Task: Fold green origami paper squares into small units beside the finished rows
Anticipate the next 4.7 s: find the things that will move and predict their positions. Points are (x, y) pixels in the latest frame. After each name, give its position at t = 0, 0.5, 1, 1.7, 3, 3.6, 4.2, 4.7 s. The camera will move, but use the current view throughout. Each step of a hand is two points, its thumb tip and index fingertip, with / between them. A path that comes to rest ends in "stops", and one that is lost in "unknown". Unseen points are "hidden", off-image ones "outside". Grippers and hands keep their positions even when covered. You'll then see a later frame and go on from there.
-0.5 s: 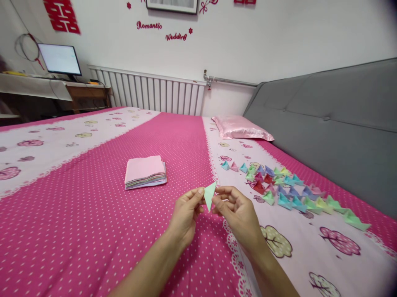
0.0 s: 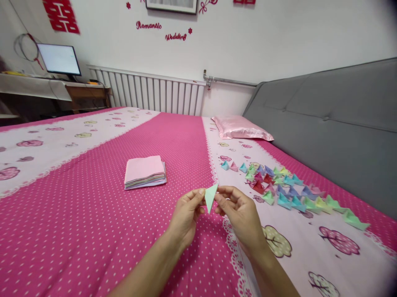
light green folded origami paper: (211, 196) (211, 197) (215, 199) (223, 198) (215, 193) (215, 194) (214, 194) (216, 202)
left hand: (206, 190)/(208, 196) (206, 190)/(210, 194) (208, 192)/(212, 196) (226, 210)/(226, 189) (215, 198)/(211, 186) (213, 195)/(215, 191) (219, 201)/(217, 204) (221, 208)/(215, 218)
right hand: (217, 195)/(216, 189) (216, 195)/(213, 189) (216, 198)/(213, 188) (225, 199)/(219, 193) (220, 194)/(217, 190) stops

